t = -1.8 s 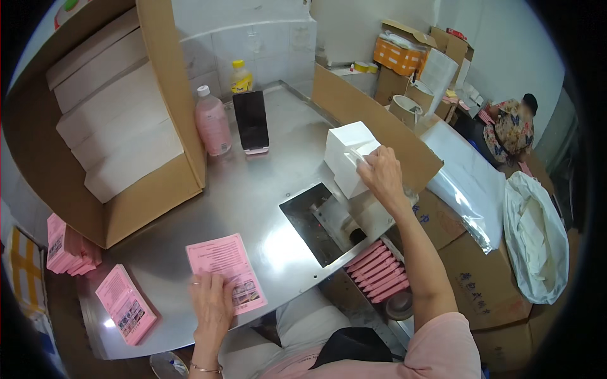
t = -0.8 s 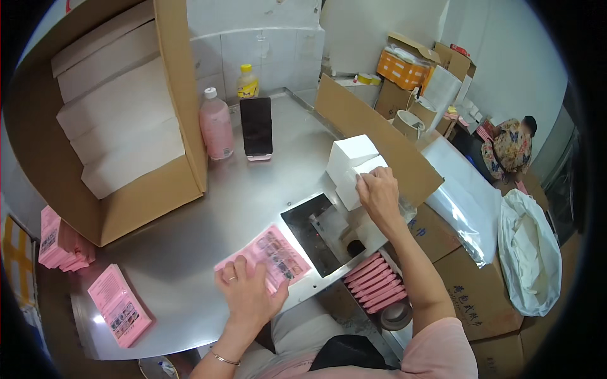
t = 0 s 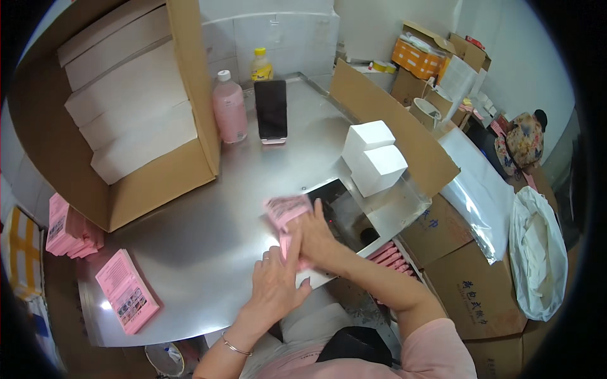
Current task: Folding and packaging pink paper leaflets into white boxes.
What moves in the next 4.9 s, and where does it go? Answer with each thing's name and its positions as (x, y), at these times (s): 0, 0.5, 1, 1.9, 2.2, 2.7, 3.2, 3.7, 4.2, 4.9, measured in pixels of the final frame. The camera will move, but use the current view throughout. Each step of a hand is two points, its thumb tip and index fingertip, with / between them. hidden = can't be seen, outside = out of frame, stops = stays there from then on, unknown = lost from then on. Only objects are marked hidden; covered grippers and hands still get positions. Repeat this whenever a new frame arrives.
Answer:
pink printed sleeve: (293, 230) (343, 233) (343, 233) hidden hidden hidden hidden hidden hidden hidden
pink printed sleeve: (126, 290) (126, 290) (123, 293) (280, 254) (274, 255) (293, 256) (309, 227) (348, 225) (348, 225) hidden
pink printed sleeve: hidden hidden hidden (130, 290) (130, 290) (130, 290) (130, 290) (130, 289) (294, 257) (286, 247)
small bunch of white tissues: hidden hidden (377, 156) (303, 234) (274, 261) hidden hidden hidden hidden hidden
small bunch of white tissues: hidden hidden hidden hidden hidden hidden hidden (377, 166) (374, 164) (283, 256)
left hand: (300, 282)/(295, 239) (371, 378)/(393, 339) (124, 292)/(107, 282) (287, 286)/(271, 249) (285, 278)/(270, 249) (295, 281)/(284, 260) (276, 287)/(271, 252) (129, 301)/(123, 295) (296, 278)/(294, 265) (296, 272)/(278, 248)
right hand: (295, 242)/(291, 231) (380, 187)/(378, 174) (375, 169)/(377, 164) (289, 275)/(280, 259) (336, 212)/(337, 200) (375, 178)/(375, 163) (307, 230)/(306, 222) (367, 174)/(372, 174) (372, 183)/(370, 165) (362, 178)/(367, 168)

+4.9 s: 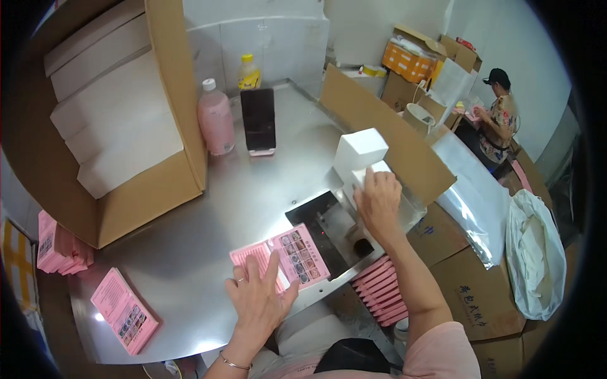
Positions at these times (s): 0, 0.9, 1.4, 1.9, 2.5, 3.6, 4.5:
pink printed sleeve: (280, 262) (284, 263) (335, 232) (335, 232) hidden hidden hidden
pink printed sleeve: (124, 310) (124, 310) (122, 311) (289, 273) (274, 263) (290, 239) hidden
pink printed sleeve: hidden hidden hidden (126, 313) (126, 313) (126, 313) (283, 274)
small bunch of white tissues: hidden hidden hidden (360, 186) (270, 266) hidden hidden
left hand: (291, 287)/(271, 263) (290, 295)/(280, 253) (132, 326)/(124, 321) (287, 296)/(283, 274) (289, 288)/(270, 261) (284, 295)/(275, 260) (283, 300)/(280, 273)
right hand: (357, 188)/(362, 178) (290, 272)/(282, 261) (341, 212)/(346, 207) (358, 212)/(355, 193) (346, 211)/(349, 196) (290, 243)/(288, 233) (330, 249)/(318, 233)

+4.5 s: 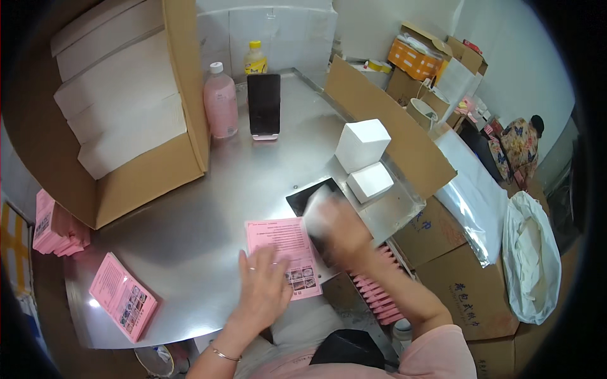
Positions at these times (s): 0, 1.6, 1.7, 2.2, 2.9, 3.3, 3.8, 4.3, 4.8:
pink printed sleeve: (283, 259) (279, 256) (281, 250) (340, 217) hidden hidden hidden hidden hidden
pink printed sleeve: (121, 296) (121, 296) (121, 296) (124, 295) (257, 261) (290, 264) (288, 245) (279, 257) (282, 260)
small bunch of white tissues: hidden hidden hidden hidden hidden hidden hidden (369, 182) (282, 265)
left hand: (281, 287)/(279, 259) (281, 291)/(273, 257) (286, 287)/(281, 248) (129, 311)/(127, 305) (267, 275)/(256, 274) (295, 278)/(285, 276) (289, 275)/(269, 239) (289, 275)/(271, 253) (283, 289)/(271, 246)
right hand: (332, 236)/(320, 220) (311, 255)/(306, 239) (283, 262)/(280, 250) (356, 198)/(360, 194) (367, 190)/(368, 181) (378, 189)/(376, 174) (276, 257)/(276, 250) (366, 192)/(368, 189) (287, 277)/(273, 262)

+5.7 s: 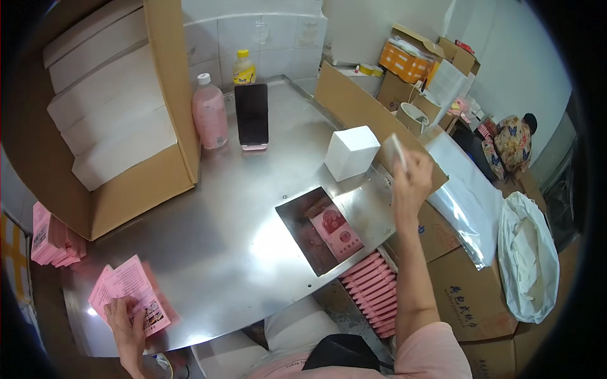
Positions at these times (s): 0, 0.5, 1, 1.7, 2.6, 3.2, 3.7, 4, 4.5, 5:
pink printed sleeve: (137, 296) (115, 291) (272, 266) (257, 267) (283, 269) (311, 233) (334, 232) (334, 232) hidden hidden
pink printed sleeve: hidden hidden (121, 306) (121, 306) (121, 306) (121, 306) (150, 282) (267, 270) (269, 270) (266, 255)
tall stack of white tissues: (352, 153) (352, 153) (352, 153) (353, 156) (368, 191) stops
small bunch of white tissues: (395, 153) (356, 139) (324, 167) (253, 267) hidden hidden hidden hidden hidden hidden
left hand: (137, 311)/(131, 304) (126, 303)/(121, 301) (276, 291)/(266, 269) (266, 286)/(250, 263) (281, 293)/(272, 267) (242, 315)/(241, 293) (169, 306)/(161, 291) (270, 284)/(267, 278) (274, 285)/(269, 283) (284, 289)/(265, 255)
right hand: (386, 165)/(387, 157) (349, 150)/(354, 149) (333, 197)/(325, 179) (348, 165)/(357, 143) (337, 228)/(324, 214) (323, 237)/(321, 237) (366, 185)/(367, 178) (371, 188)/(373, 178) (374, 190)/(373, 183) (275, 273)/(270, 262)

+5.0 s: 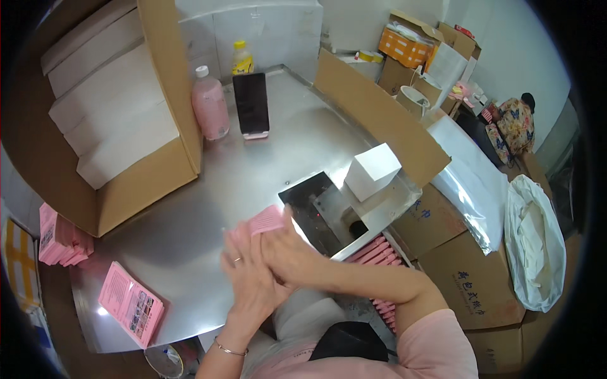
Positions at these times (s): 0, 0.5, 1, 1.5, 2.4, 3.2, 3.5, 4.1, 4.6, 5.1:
pink printed sleeve: (267, 243) (274, 253) (287, 257) (274, 251) (338, 218) hidden hidden hidden hidden hidden
pink printed sleeve: (130, 303) (130, 303) (130, 303) (130, 303) (186, 270) (270, 258) (261, 257) (279, 254) (269, 252) (318, 219)
small bunch of white tissues: hidden (365, 162) (371, 156) (277, 265) hidden hidden hidden hidden hidden hidden
small bunch of white tissues: hidden hidden hidden hidden (366, 162) (275, 285) hidden hidden hidden hidden
small bunch of white tissues: hidden hidden hidden hidden hidden hidden hidden (366, 165) (276, 277) hidden
left hand: (287, 276)/(266, 242) (284, 275)/(266, 253) (289, 277)/(283, 257) (272, 281)/(263, 242) (200, 291)/(199, 280) (277, 287)/(262, 261) (279, 279)/(259, 245) (289, 274)/(266, 258) (270, 283)/(257, 246) (181, 313)/(174, 310)
right hand: (277, 260)/(272, 249) (367, 172)/(369, 168) (375, 167)/(375, 164) (284, 278)/(269, 267) (366, 169)/(367, 163) (289, 281)/(276, 269) (282, 263)/(283, 254) (368, 174)/(369, 172) (281, 284)/(268, 272) (330, 212)/(334, 210)

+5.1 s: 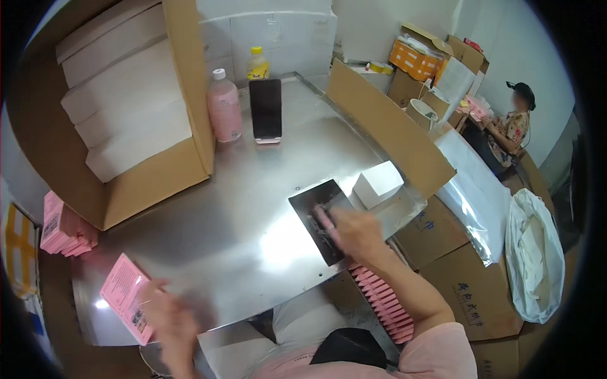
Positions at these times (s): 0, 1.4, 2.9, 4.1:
pink printed sleeve: (131, 298) (262, 253) (345, 221) hidden
pink printed sleeve: hidden (140, 296) (139, 289) (277, 256)
left hand: (186, 309)/(180, 305) (287, 275)/(268, 241) (135, 309)/(128, 301) (288, 271)/(271, 251)
right hand: (339, 218)/(343, 217) (285, 260)/(282, 249) (371, 193)/(375, 185) (369, 195)/(372, 189)

